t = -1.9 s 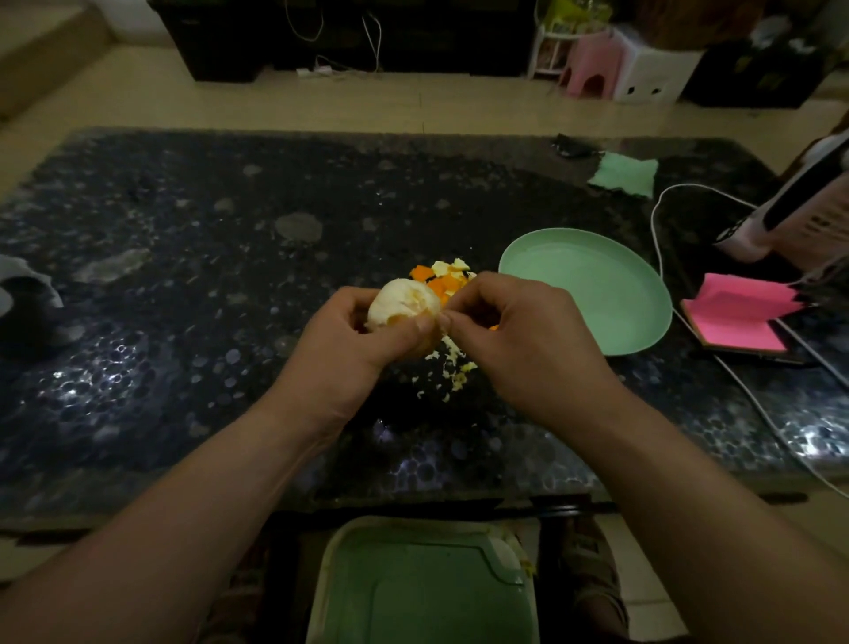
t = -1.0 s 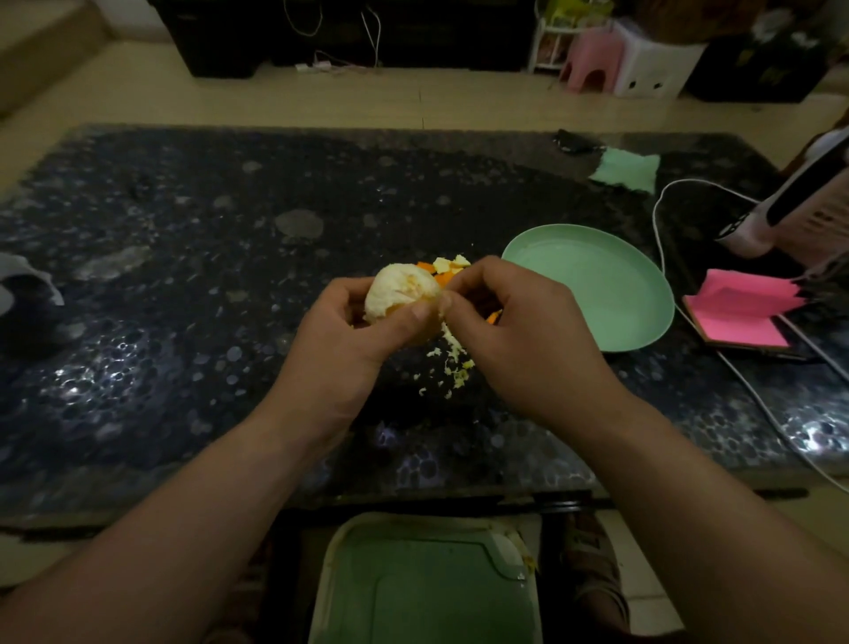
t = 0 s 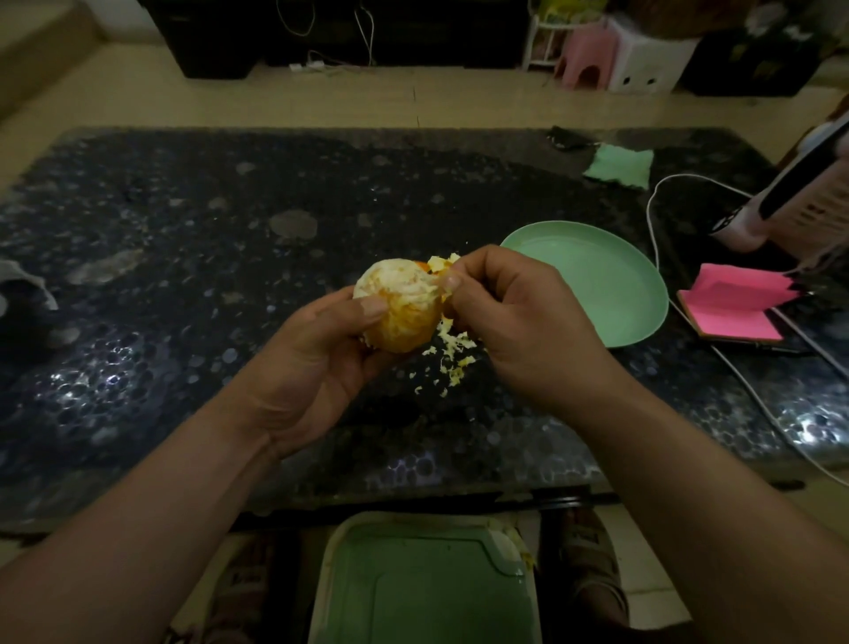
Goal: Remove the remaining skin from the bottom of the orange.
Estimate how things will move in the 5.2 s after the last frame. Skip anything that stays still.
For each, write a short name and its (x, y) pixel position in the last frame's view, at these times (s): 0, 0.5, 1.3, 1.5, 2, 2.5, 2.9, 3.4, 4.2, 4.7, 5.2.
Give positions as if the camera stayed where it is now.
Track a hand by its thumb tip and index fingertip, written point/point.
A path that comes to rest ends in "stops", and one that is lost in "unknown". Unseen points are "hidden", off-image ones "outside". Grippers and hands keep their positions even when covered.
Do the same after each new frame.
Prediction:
peeled orange: (398, 304) (386, 305) (364, 300) (372, 301) (382, 306) (381, 314) (382, 311) (382, 302) (384, 306) (375, 301) (386, 303)
left hand: (381, 306)/(410, 288) (374, 302)/(411, 284) (342, 291)/(386, 280) (358, 291)/(395, 285) (384, 299)/(388, 291) (398, 315)/(383, 299) (397, 307)/(383, 296) (372, 294)/(387, 284) (375, 303)/(393, 287) (349, 285)/(390, 283) (363, 291)/(395, 287)
right hand: (449, 279)/(444, 299) (460, 274)/(459, 296) (459, 314)/(473, 321) (459, 313)/(465, 319) (420, 308)/(420, 301) (428, 320)/(435, 325) (424, 315)/(432, 322) (437, 294)/(430, 304) (437, 299)/(446, 314) (457, 294)/(460, 293) (432, 301)/(434, 307)

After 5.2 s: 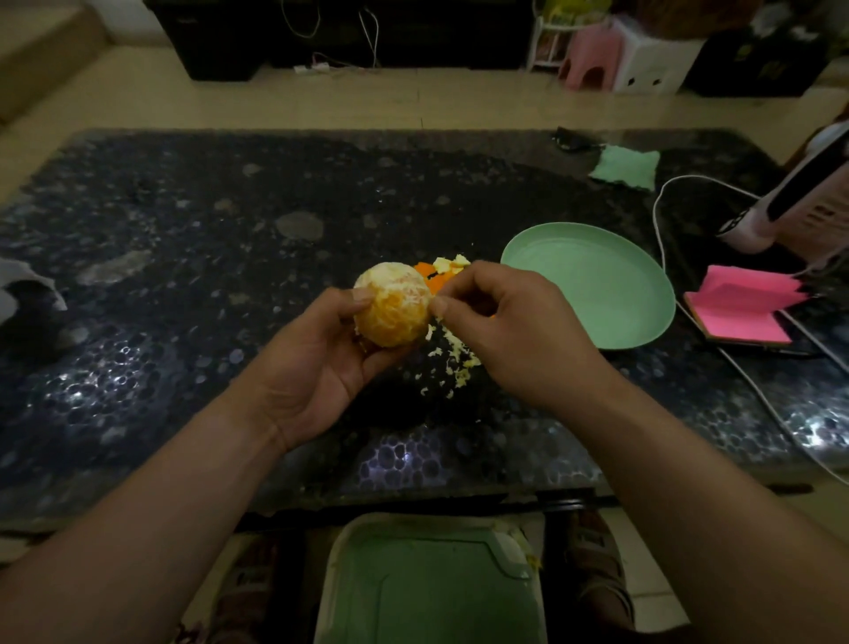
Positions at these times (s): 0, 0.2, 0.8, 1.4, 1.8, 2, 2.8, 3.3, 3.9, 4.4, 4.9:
peeled orange: (393, 304) (394, 305) (401, 306) (394, 302) (395, 302) (395, 300) (383, 293) (368, 295) (374, 291) (387, 303) (392, 309)
left hand: (370, 292)/(401, 288) (373, 296)/(403, 289) (383, 300)/(410, 293) (364, 290)/(409, 282) (370, 291)/(408, 283) (368, 291)/(408, 281) (353, 277)/(413, 283) (340, 281)/(401, 286) (343, 267)/(403, 277) (358, 280)/(402, 284) (368, 284)/(401, 283)
right hand: (439, 302)/(441, 308) (436, 305)/(440, 310) (446, 311)/(455, 318) (451, 295)/(444, 309) (441, 296)/(447, 311) (445, 294)/(447, 311) (456, 281)/(458, 296) (450, 291)/(445, 297) (449, 289)/(448, 315) (456, 304)/(451, 298) (439, 312)/(438, 315)

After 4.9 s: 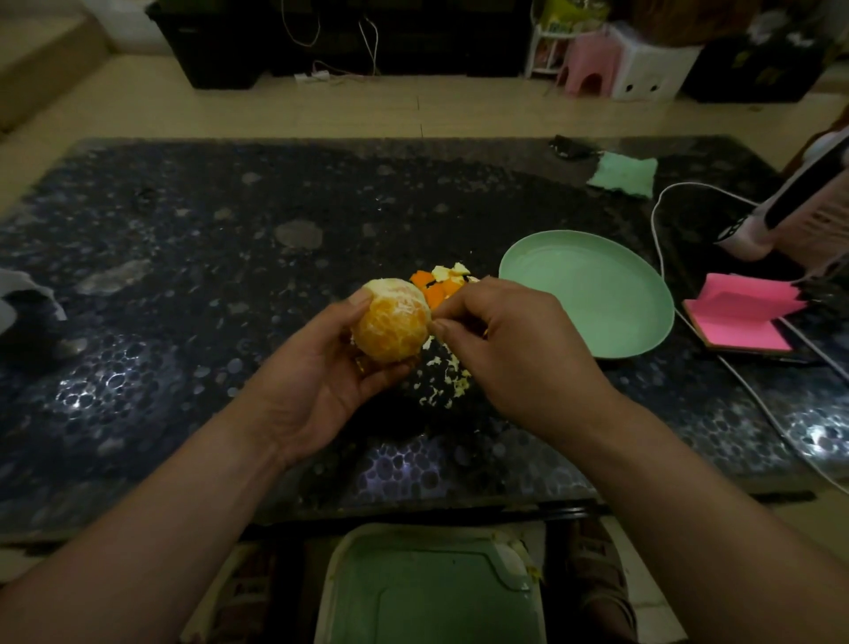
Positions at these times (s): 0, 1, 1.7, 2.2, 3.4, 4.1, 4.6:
right hand: (437, 323)/(436, 325) (439, 323)/(446, 336) (456, 317)/(459, 330) (465, 301)/(451, 322) (444, 325)/(446, 330) (468, 306)/(459, 326) (442, 367)/(456, 366)

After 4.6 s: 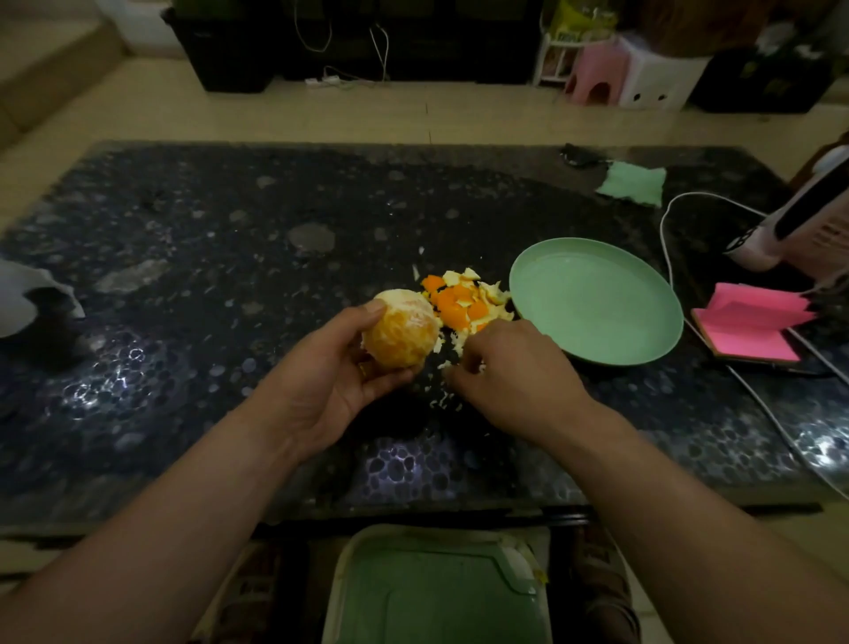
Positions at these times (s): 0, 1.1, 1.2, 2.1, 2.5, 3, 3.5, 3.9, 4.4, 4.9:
peeled orange: (399, 329) (416, 330) (414, 330) (412, 328) (413, 327) (416, 323) (415, 339) (416, 333) stops
left hand: (382, 309)/(403, 307) (432, 338)/(409, 302) (434, 338)/(409, 303) (432, 335)/(404, 301) (425, 332)/(404, 302) (399, 318)/(418, 303) (420, 331)/(409, 318) (411, 323)/(414, 317) (413, 324)/(405, 309) (425, 330)/(411, 308)
right hand: (454, 371)/(468, 370) (453, 333)/(457, 346) (452, 335)/(456, 348) (451, 333)/(457, 344) (454, 331)/(464, 344) (473, 310)/(470, 322) (453, 335)/(456, 337) (459, 324)/(464, 331) (455, 338)/(454, 337) (469, 336)/(475, 346)

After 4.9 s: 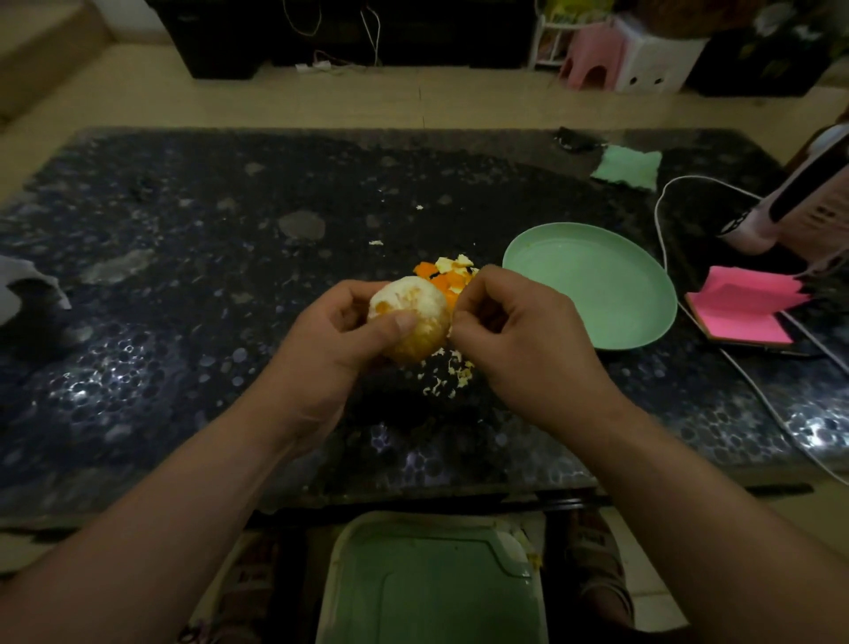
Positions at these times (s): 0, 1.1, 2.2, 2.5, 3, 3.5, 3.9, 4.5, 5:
peeled orange: (409, 317) (406, 313) (410, 312) (404, 307) (401, 304) (410, 313) (399, 303) (406, 314) (409, 315)
left hand: (414, 315)/(401, 294) (398, 310)/(400, 291) (399, 303)/(405, 292) (388, 301)/(400, 287) (373, 292)/(402, 289) (399, 310)/(405, 289) (366, 290)/(406, 282) (381, 303)/(408, 300) (380, 302)/(411, 303)
right hand: (460, 321)/(466, 331) (450, 309)/(452, 323) (460, 309)/(461, 326) (461, 300)/(454, 318) (444, 298)/(449, 312) (458, 319)/(467, 330) (477, 294)/(465, 311) (454, 311)/(451, 319) (457, 315)/(456, 320)

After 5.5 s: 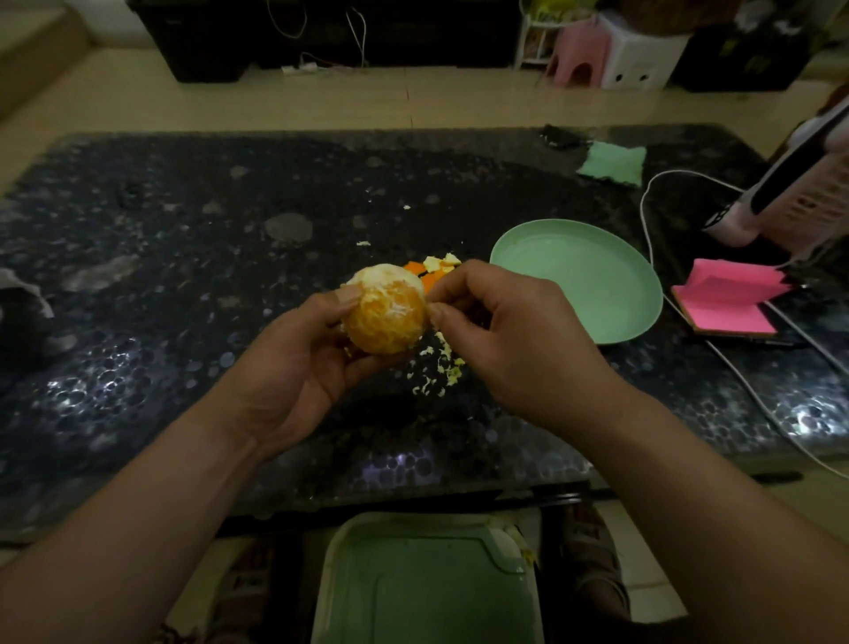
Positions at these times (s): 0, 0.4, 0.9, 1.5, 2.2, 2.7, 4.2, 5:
peeled orange: (385, 308) (392, 318) (395, 317) (387, 305) (384, 312) (395, 328) stops
left hand: (352, 292)/(390, 289) (369, 306)/(393, 306) (369, 309)/(397, 300) (363, 282)/(395, 280) (357, 300)/(386, 296) (378, 318)/(398, 311) (374, 316)/(395, 312) (420, 328)/(393, 307)
right hand: (437, 312)/(431, 308) (437, 315)/(441, 321) (447, 314)/(448, 322) (452, 290)/(442, 302) (432, 315)/(432, 319) (440, 325)/(435, 329) (455, 319)/(473, 350) (432, 326)/(437, 331)

